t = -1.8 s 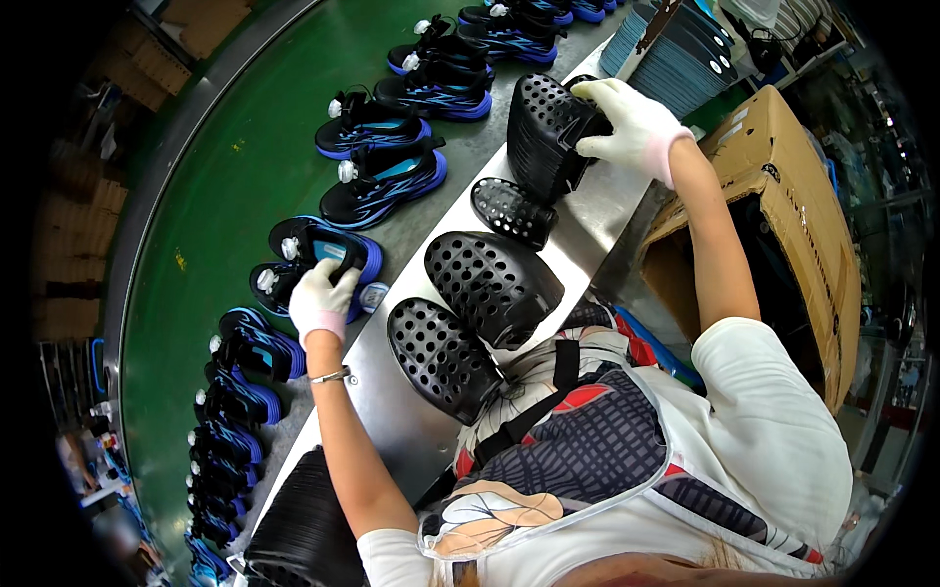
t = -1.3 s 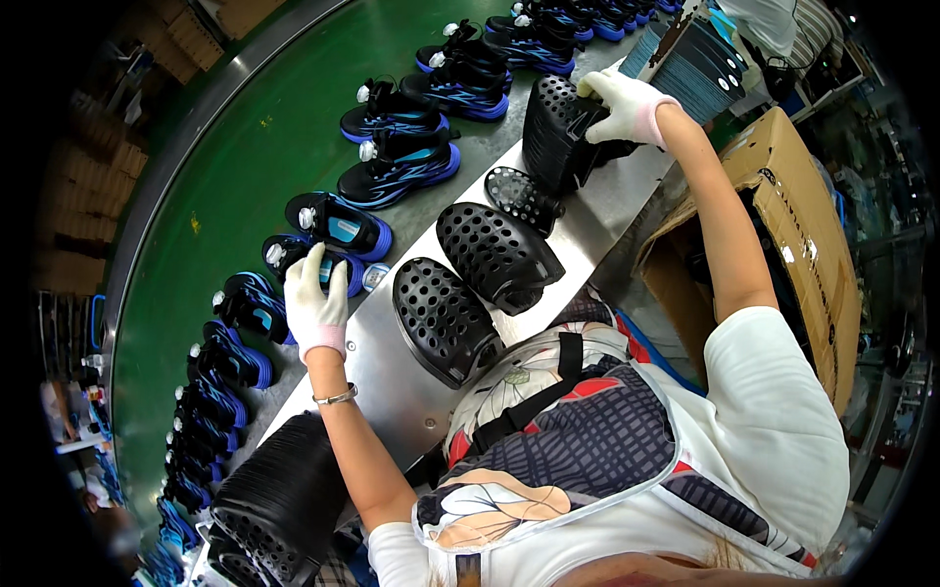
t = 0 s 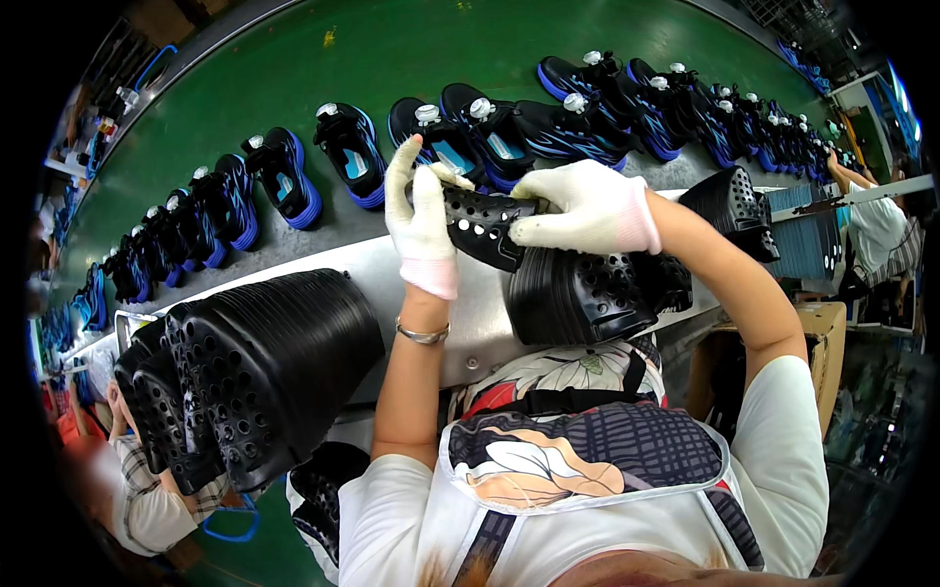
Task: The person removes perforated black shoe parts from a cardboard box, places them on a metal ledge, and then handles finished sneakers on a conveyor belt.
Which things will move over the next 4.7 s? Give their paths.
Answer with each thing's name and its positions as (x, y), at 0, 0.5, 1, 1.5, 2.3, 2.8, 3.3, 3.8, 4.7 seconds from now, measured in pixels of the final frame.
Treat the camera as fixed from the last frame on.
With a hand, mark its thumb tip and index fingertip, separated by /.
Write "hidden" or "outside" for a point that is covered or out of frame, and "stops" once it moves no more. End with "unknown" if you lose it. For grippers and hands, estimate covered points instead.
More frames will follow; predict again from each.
perforated black shoe insert: (488, 226) (475, 169) (430, 148) hidden hidden hidden hidden hidden hidden
perforated black shoe insert: hidden hidden hidden hidden (789, 231) (769, 231) (780, 239) (582, 182) (486, 154)
black and blue sneaker: (430, 144) (430, 144) (414, 144) (412, 145) (413, 149) (318, 158) stops
black and blue sneaker: (573, 132) (573, 132) (573, 132) (573, 132) (573, 132) (573, 132) (573, 132) (573, 132) (444, 139)
left hand: (425, 167)/(420, 138) (441, 190)/(437, 176) (475, 192)/(459, 178) (474, 197)/(457, 201) (455, 181)/(436, 183) (435, 171)/(419, 140) (484, 178)/(471, 151) (569, 188)/(582, 153) (486, 189)/(468, 170)
right hand: (519, 234)/(528, 208) (504, 168)/(527, 156) (457, 164)/(454, 157) (444, 165)/(438, 160) (543, 163)/(547, 164) (774, 269)/(776, 252) (784, 275)/(785, 257) (628, 225)/(615, 197) (507, 153)/(533, 151)

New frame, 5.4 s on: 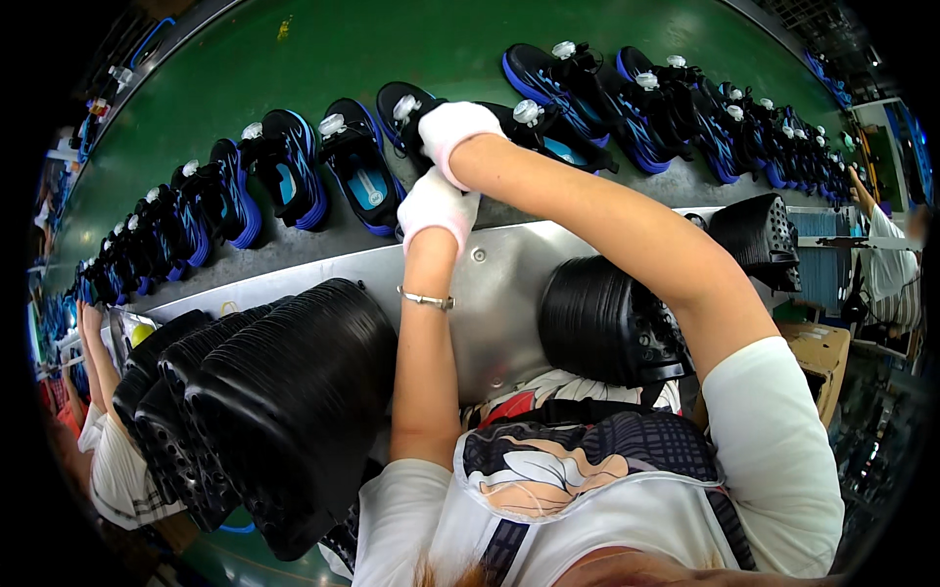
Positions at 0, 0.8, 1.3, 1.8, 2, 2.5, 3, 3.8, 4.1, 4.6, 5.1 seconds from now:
perforated black shoe insert: hidden hidden (789, 244) (776, 232) (777, 233) (793, 214) (590, 207) (536, 130) (522, 127) (500, 126) hidden
black and blue sneaker: (414, 132) (414, 133) (440, 137) (405, 149) stops
black and blue sneaker: (546, 138) (546, 138) (546, 138) (547, 136) (532, 138) (519, 129) (519, 129) (503, 128) (494, 127) (486, 128) (466, 124)
left hand: (479, 186)/(451, 183) (456, 172)/(423, 167) (471, 153)/(446, 132) (551, 170)/(534, 151) (546, 171)/(528, 149) (551, 154)/(525, 119) (547, 147)/(567, 145) (565, 194)/(550, 165) (551, 183)/(536, 169) (550, 186)/(531, 185) (524, 179)/(503, 174)
right hand: (433, 149)/(441, 145) (654, 127)/(644, 95) (779, 258)/(788, 236) (761, 254)/(778, 216) (761, 258)/(776, 224) (789, 251)/(812, 207) (619, 231)/(615, 189) (556, 139)/(569, 135) (536, 139)/(554, 134) (511, 152)/(517, 145) (494, 149)/(489, 138)

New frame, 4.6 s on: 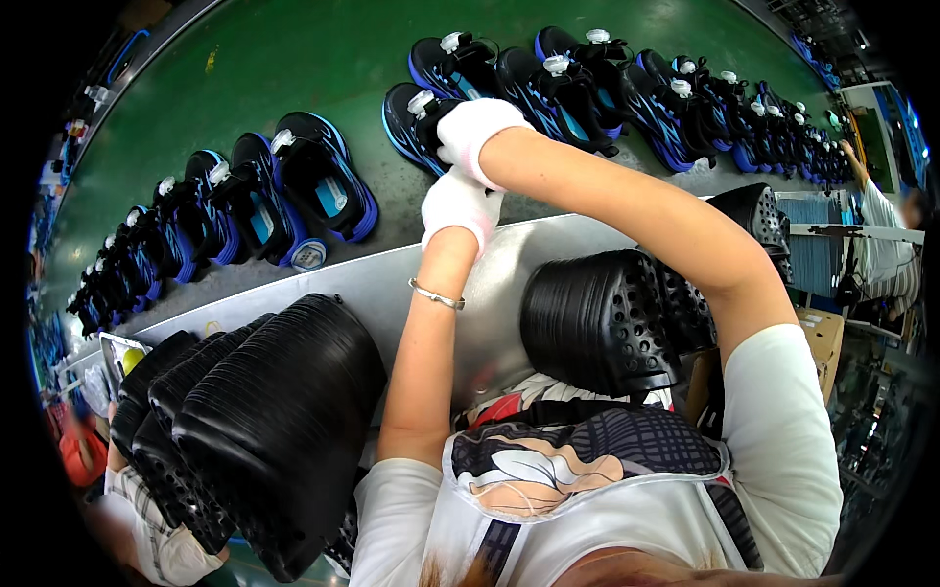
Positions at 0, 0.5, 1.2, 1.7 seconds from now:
black and blue sneaker: (426, 132) (404, 132) (380, 132) (374, 124)
black and blue sneaker: (454, 70) (454, 70) (454, 70) (439, 108)
left hand: (499, 185)/(480, 185) (472, 180)/(452, 177) (397, 176)/(377, 127) (487, 145)/(452, 118)
right hand: (452, 155)/(461, 146) (433, 154)/(430, 142) (699, 133)/(689, 131) (773, 277)/(782, 257)

